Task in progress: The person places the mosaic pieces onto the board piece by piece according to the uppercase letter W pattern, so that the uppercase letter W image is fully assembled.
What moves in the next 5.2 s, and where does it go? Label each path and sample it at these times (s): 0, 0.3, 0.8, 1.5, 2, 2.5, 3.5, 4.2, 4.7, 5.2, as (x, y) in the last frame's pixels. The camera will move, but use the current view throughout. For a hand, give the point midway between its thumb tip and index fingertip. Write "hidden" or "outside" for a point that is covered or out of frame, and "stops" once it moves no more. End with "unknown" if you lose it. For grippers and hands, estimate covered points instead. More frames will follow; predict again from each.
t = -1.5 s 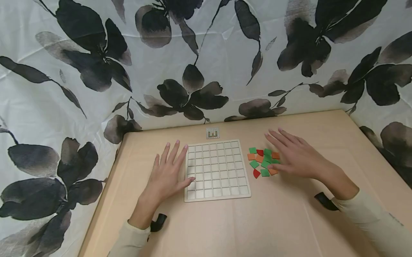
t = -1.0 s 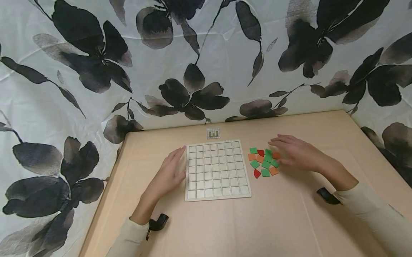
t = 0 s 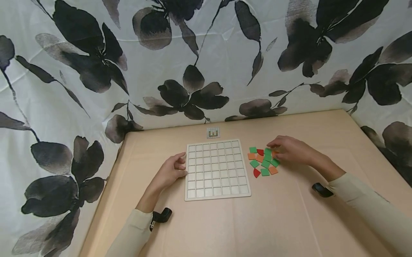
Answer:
green square tile: (268, 152) (268, 152) (267, 153) (267, 151) (268, 151) (267, 150) (255, 151) (245, 154) (239, 155) (235, 156)
right hand: (270, 153) (269, 154) (268, 153) (268, 152) (269, 153) (268, 152) (255, 152) (244, 157) (238, 158) (234, 158)

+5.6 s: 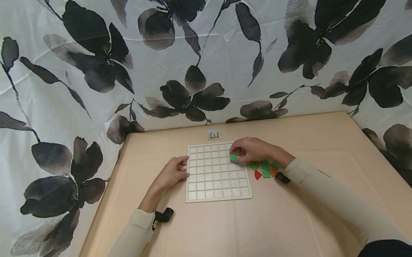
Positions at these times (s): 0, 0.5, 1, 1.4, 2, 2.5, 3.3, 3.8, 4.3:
right hand: (232, 159) (230, 160) (230, 160) (231, 159) (242, 157) (246, 160) (249, 159) stops

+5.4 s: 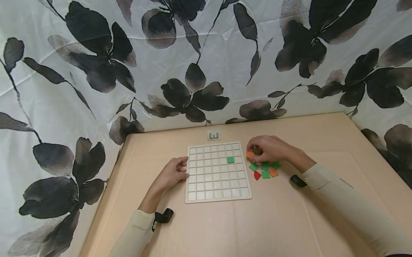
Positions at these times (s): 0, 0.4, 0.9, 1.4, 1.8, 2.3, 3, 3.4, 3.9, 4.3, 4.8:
orange square tile: (250, 154) (249, 154) (245, 156) (242, 159) (239, 161) (236, 164) (233, 165) (232, 165) (231, 167) stops
right hand: (250, 156) (249, 156) (245, 157) (241, 161) (238, 164) (235, 166) (232, 167) (231, 167) (230, 168) (231, 169) (233, 171)

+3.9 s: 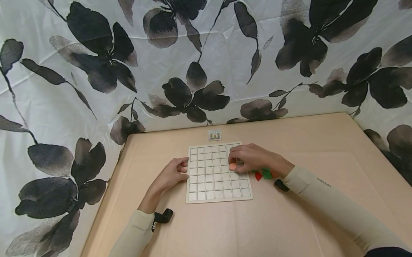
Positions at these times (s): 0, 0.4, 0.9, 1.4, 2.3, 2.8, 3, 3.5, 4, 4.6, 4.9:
right hand: (232, 168) (233, 169) (234, 171) (236, 170) (251, 167) (254, 168) (254, 168) (253, 166) (251, 166) (251, 163) (251, 163)

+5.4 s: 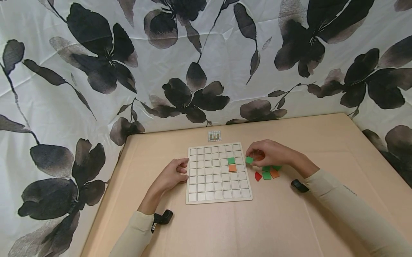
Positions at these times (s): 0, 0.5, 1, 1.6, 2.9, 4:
green square tile: (249, 161) (247, 163) (244, 166) (241, 168) (235, 172) (234, 175)
right hand: (249, 163) (247, 166) (244, 168) (240, 171) (234, 175) (237, 175)

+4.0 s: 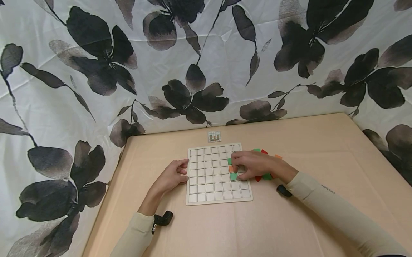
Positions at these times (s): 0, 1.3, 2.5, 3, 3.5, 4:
right hand: (237, 177) (239, 175) (254, 182) (256, 179) stops

